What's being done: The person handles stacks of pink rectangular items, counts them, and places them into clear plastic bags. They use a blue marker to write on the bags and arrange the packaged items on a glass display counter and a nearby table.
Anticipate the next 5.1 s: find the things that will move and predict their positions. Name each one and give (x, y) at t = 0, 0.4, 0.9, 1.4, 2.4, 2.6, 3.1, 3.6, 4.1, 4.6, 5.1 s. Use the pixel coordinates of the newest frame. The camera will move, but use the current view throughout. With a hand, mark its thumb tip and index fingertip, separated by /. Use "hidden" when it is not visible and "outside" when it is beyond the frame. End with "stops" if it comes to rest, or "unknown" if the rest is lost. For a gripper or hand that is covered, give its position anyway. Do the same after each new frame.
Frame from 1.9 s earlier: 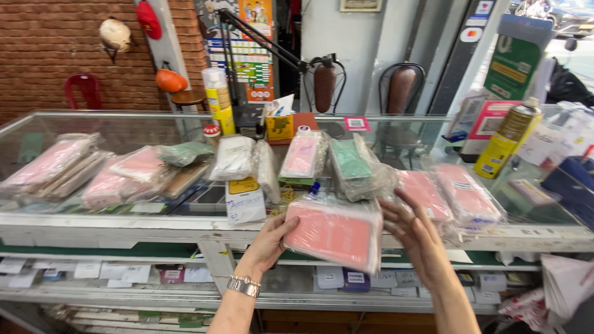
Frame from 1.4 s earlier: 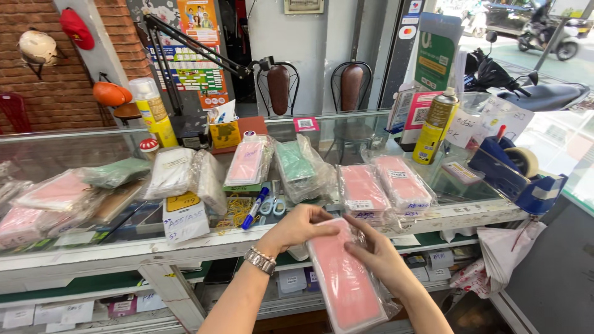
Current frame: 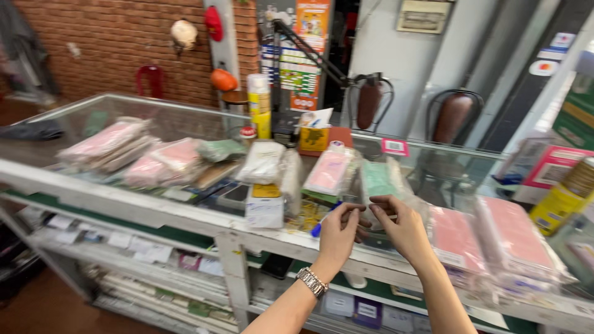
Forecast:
stack of pink sheets with white edges: (179, 153) (179, 153) (179, 153) (159, 164) (102, 220) (117, 235) (180, 248) (219, 240) (220, 244) (178, 271) outside
clear plastic bag with A25 label: (179, 153) (179, 153) (179, 153) (159, 166) (105, 223) (118, 238) (180, 251) (220, 243) (221, 247) (180, 274) outside
left hand: (357, 211)/(364, 210) (243, 205)/(252, 204) (161, 175)/(168, 178) (158, 178)/(163, 177) (82, 223)/(132, 200) (83, 232)/(151, 209) (142, 235)/(207, 219) (208, 245)/(220, 245) (210, 250)/(221, 248) (186, 269)/(190, 264) outside
right hand: (372, 206)/(373, 199) (271, 200)/(271, 194) (207, 185)/(209, 177) (197, 184)/(195, 191) (139, 260)/(139, 236) (193, 239)/(193, 237) (220, 264)/(221, 262) (248, 257)/(251, 252) (251, 257)/(255, 249) (213, 284)/(213, 277) outside

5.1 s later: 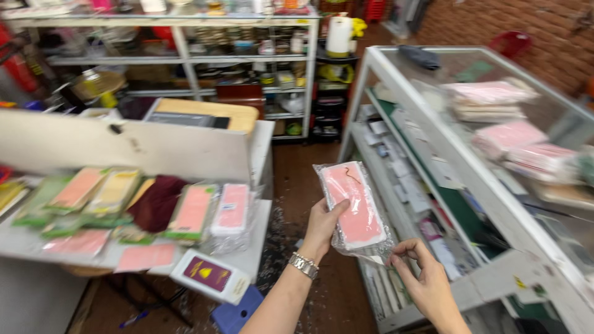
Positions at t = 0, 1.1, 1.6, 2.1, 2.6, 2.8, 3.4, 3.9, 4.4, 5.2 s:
stack of pink sheets with white edges: (353, 204) (121, 265) (83, 288) outside outside outside outside (15, 213) (9, 229) outside
clear plastic bag with A25 label: (355, 212) (126, 268) (88, 291) outside outside outside outside (15, 221) (6, 240) outside
left hand: (347, 202)/(347, 199) (115, 268)/(117, 263) (77, 295)/(76, 292) outside outside outside outside (4, 206)/(18, 208) outside/(16, 224) outside
right hand: (393, 258)/(396, 249) (167, 289)/(169, 274) (143, 279)/(140, 284) (17, 302)/(17, 299) outside outside (69, 219)/(70, 224) (108, 248)/(117, 247) (80, 246)/(98, 239) (97, 237)/(101, 239)

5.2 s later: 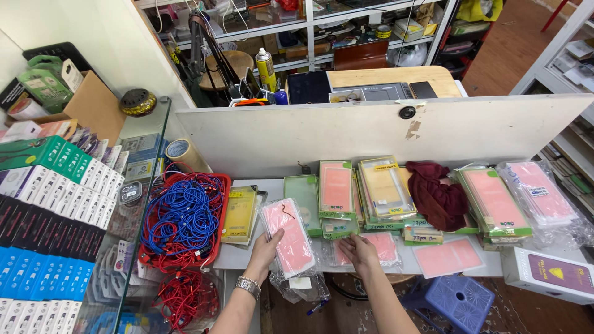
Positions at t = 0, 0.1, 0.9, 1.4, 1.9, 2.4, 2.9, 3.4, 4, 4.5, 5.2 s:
stack of pink sheets with white edges: (288, 237) (288, 235) (296, 228) (297, 228) (300, 225) (321, 220) (321, 222) (306, 206) (320, 207) (312, 208) (396, 225)
clear plastic bag with A25 label: (291, 249) (292, 247) (301, 241) (304, 238) (307, 232) (329, 229) (328, 235) (312, 217) (320, 221) (307, 217) (315, 191)
clear flat box with yellow label: hidden hidden hidden (354, 202) (351, 201) (352, 195) (365, 234) (355, 236) stops
translucent green box with round logo: (339, 225) (339, 225) (348, 201) (342, 216) stops
left hand: (282, 230)/(284, 229) (282, 229)/(285, 229) (290, 222)/(293, 224) (291, 220)/(294, 222) (295, 217)/(296, 219) (316, 212)/(319, 212) (314, 216)/(316, 215) (295, 206)/(300, 203) (308, 207)/(311, 203) (301, 208)/(302, 203) (303, 185)/(307, 186)
right hand: (354, 235)/(350, 236) (354, 232)/(352, 233) (362, 204)/(358, 205) (349, 227)/(340, 223) (344, 220)/(339, 222) (357, 224)/(358, 224) (387, 230)/(385, 230) (375, 232)/(372, 230) (356, 241)/(356, 232) (352, 231)/(346, 222) (428, 236)/(424, 232)

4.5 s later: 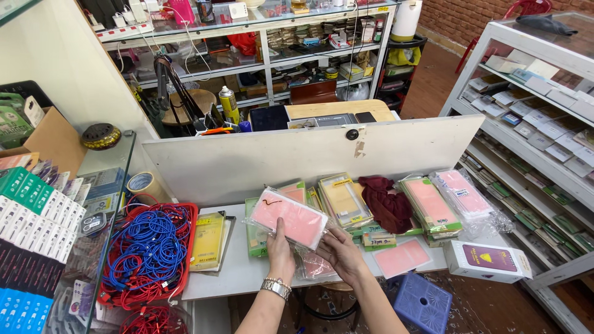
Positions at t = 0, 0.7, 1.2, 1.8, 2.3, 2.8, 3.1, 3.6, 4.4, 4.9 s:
stack of pink sheets with white edges: (290, 218) (364, 225) (420, 189) (386, 180) (377, 215) (380, 249) (365, 262) (351, 270) (344, 264) (343, 252)
clear plastic bag with A25 label: (288, 220) (289, 202) (382, 183) stops
clear flat box with yellow label: (331, 243) (331, 243) (331, 243) (331, 243) (342, 239) (337, 237) (338, 240) (340, 247) (337, 258) (339, 251)
left hand: (280, 219)/(280, 216) (279, 201)/(283, 202) (378, 190)/(375, 186) (320, 184)/(322, 185) (338, 233)/(330, 236) (332, 240)/(330, 237) (333, 239)/(331, 238) (331, 243)/(329, 242) (329, 252)/(328, 250) (333, 257)/(332, 256)
right hand: (327, 233)/(321, 227) (391, 230)/(388, 228) (439, 202)/(432, 197) (407, 188)/(404, 183) (391, 223)/(390, 216) (391, 262)/(394, 246) (371, 276)/(379, 259) (356, 285)/(365, 254) (347, 259)/(355, 252) (349, 257)/(358, 254)

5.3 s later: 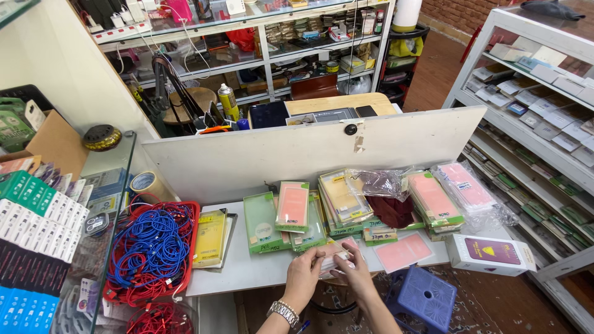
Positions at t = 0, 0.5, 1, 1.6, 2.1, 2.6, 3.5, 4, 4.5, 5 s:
stack of pink sheets with white edges: (335, 256) (328, 256) (309, 198) (290, 205) (297, 205) (300, 206) (283, 188) (277, 187) (306, 211) hidden
clear flat box with yellow label: (334, 255) (328, 257) (309, 200) (290, 206) (297, 205) (300, 206) (282, 188) (276, 186) (305, 210) (312, 248)
green box of pink sheets: (292, 206) (292, 206) (292, 206) (300, 222) (304, 233) (308, 237) (289, 208) (283, 208) (310, 240) hidden
translucent green box with round logo: (311, 230) (311, 230) (311, 230) (311, 230) (311, 230) (314, 235) (332, 189) (326, 191) (345, 191) (309, 207)
left hand: (322, 259)/(321, 257) (318, 257)/(317, 253) (301, 220)/(299, 209) (276, 216)/(269, 214) (292, 222)/(292, 222) (298, 224)/(294, 230) (275, 195)/(282, 198) (269, 194)/(275, 198) (302, 219)/(299, 222) (289, 219)/(279, 220)
right hand: (338, 256)/(343, 245) (339, 256)/(339, 244) (323, 219)/(325, 206) (311, 217)/(313, 213) (316, 206)/(316, 214) (331, 227)/(329, 236) (352, 206)/(353, 206) (347, 208)/(347, 206) (365, 210)/(364, 207) (327, 221)/(331, 217)

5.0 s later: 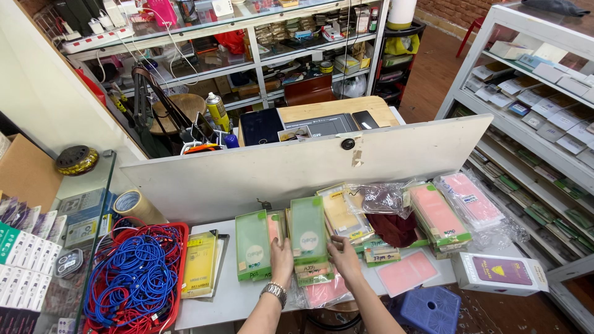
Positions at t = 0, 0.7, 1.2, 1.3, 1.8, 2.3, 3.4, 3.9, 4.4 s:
clear plastic bag with A25 label: (380, 198) (380, 198) (396, 200) (391, 199) (391, 204) (407, 254) (344, 285) (356, 290) (361, 289)
bagged stack of pink sheets: (327, 290) (327, 290) (327, 290) (327, 290) (327, 290) (327, 290) (331, 266) (331, 273) (352, 246)
left hand: (287, 240)/(276, 239) (346, 215)/(344, 212) (384, 222)/(391, 224) (386, 222)/(393, 226) (342, 214)/(343, 219) (344, 292)/(340, 260) (337, 261)/(336, 254) (329, 292)/(342, 263) (346, 237)/(346, 216)
right hand: (329, 242)/(333, 236) (393, 230)/(390, 225) (403, 200)/(395, 193) (396, 200)/(390, 194) (402, 214)/(400, 199) (414, 266)/(416, 255) (335, 295)/(336, 282) (342, 300)/(345, 287) (332, 298)/(332, 288)

